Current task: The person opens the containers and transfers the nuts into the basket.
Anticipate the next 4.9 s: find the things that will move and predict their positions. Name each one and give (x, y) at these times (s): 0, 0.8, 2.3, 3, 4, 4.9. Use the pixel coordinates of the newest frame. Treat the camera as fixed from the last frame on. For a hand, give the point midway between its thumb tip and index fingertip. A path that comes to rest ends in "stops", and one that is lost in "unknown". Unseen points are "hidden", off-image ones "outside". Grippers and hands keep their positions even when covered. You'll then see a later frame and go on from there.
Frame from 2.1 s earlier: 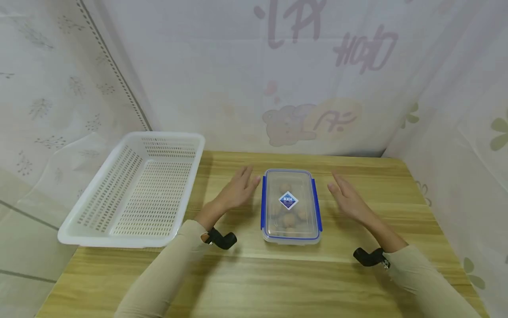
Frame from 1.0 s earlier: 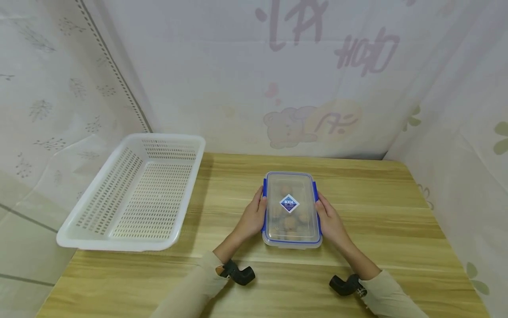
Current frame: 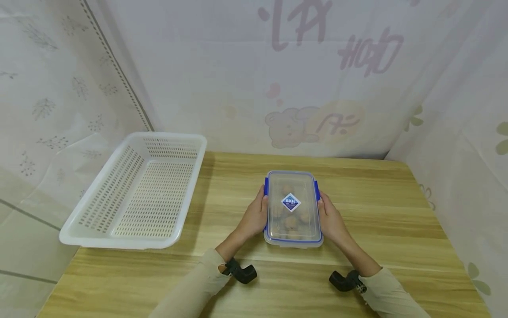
left hand: (259, 190) (259, 190) (262, 190) (259, 194) (265, 198) (265, 200)

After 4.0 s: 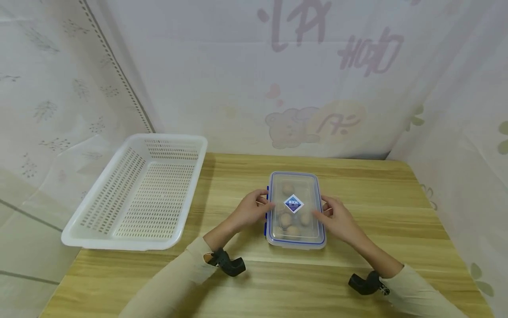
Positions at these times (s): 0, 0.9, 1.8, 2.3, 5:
clear plastic lid with blue rim: (296, 208) (296, 206) (308, 172) (302, 163) (365, 215)
left hand: (266, 199) (266, 201) (266, 166) (266, 160) unknown
right hand: (311, 203) (312, 205) (322, 175) (321, 169) (384, 205)

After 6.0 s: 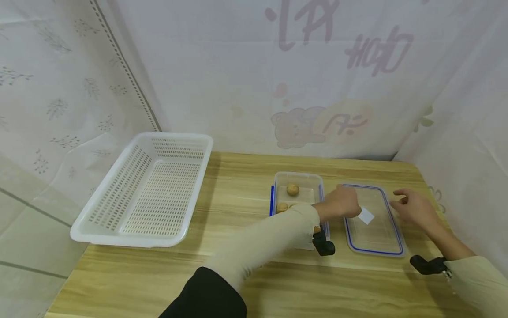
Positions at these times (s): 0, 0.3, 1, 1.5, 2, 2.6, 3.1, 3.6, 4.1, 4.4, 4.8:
round walnut: (293, 190) (293, 190) hidden hidden hidden hidden hidden hidden (311, 177) (308, 158) (282, 131)
left hand: (346, 210) (344, 191) (304, 183) (295, 198) (294, 194) (290, 190) (291, 189) (295, 185) (311, 173) (306, 156) (279, 128)
right hand: (389, 199) (376, 194) (337, 199) (319, 204) stops

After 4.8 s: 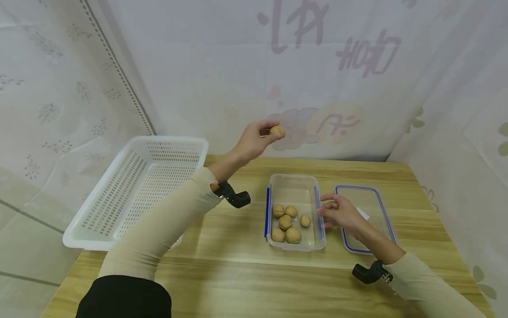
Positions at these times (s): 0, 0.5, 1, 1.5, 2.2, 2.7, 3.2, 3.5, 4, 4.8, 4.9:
round walnut: (277, 133) (226, 122) (191, 127) (183, 140) (190, 159) (193, 166) stops
left hand: (274, 129) (219, 118) (182, 123) (174, 137) (182, 157) (187, 165) (190, 166) (190, 166) (183, 160) (176, 136) (180, 135)

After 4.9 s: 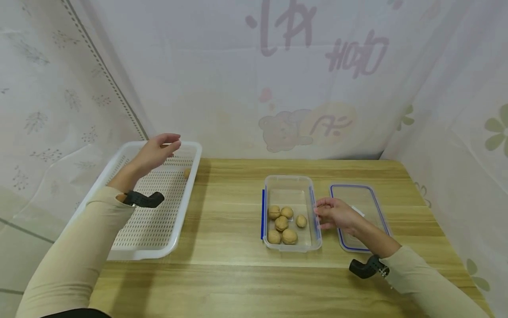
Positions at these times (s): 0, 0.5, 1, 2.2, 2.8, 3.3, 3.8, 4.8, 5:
small oval walnut: (301, 221) (301, 221) (301, 221) (301, 221) (301, 221) (301, 221) (302, 221) (302, 211) (303, 206)
left hand: (173, 139) (207, 144) (235, 159) (290, 198) (300, 211) (299, 220) (298, 221) (300, 213) (300, 207)

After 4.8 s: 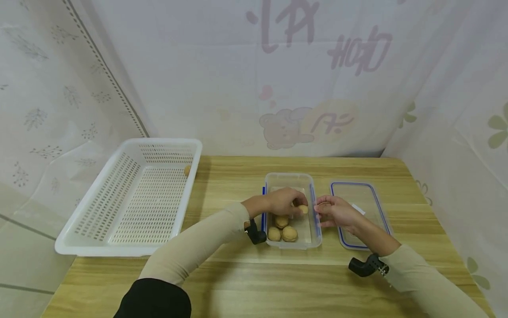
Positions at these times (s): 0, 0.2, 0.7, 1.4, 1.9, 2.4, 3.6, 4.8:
small oval walnut: (302, 209) (303, 204) (297, 193) (266, 168) (231, 154) (203, 148) (175, 167) (180, 171)
left hand: (300, 211) (300, 205) (293, 195) (261, 170) (227, 156) (198, 147) (169, 168) (173, 171)

